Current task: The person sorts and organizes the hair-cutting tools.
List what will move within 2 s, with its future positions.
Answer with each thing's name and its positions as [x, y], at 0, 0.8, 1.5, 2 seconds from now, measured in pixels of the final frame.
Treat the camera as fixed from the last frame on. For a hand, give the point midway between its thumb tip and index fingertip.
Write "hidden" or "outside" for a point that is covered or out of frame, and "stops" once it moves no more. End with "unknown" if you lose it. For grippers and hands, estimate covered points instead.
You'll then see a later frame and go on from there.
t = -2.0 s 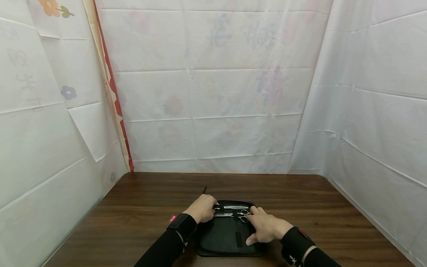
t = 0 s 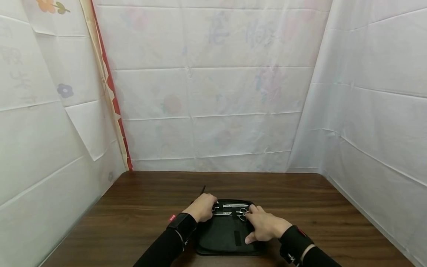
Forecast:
left hand: [208, 209] [205, 209] [203, 208] [194, 203]

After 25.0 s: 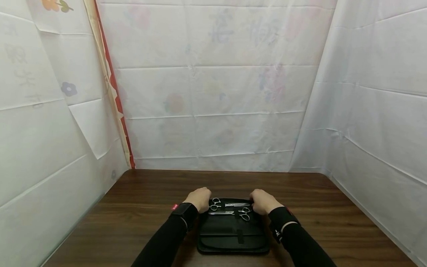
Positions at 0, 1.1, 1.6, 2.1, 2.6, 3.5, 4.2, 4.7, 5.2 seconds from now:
black zippered tool case: [232, 225] [232, 224] [232, 224] [232, 223] [233, 222] [232, 217] [231, 212] stops
left hand: [202, 204] [205, 202] [205, 199] [204, 198] [204, 196] [204, 191] stops
right hand: [247, 205] [247, 202] [248, 200] [248, 197] [248, 197] [248, 192] [247, 188] stops

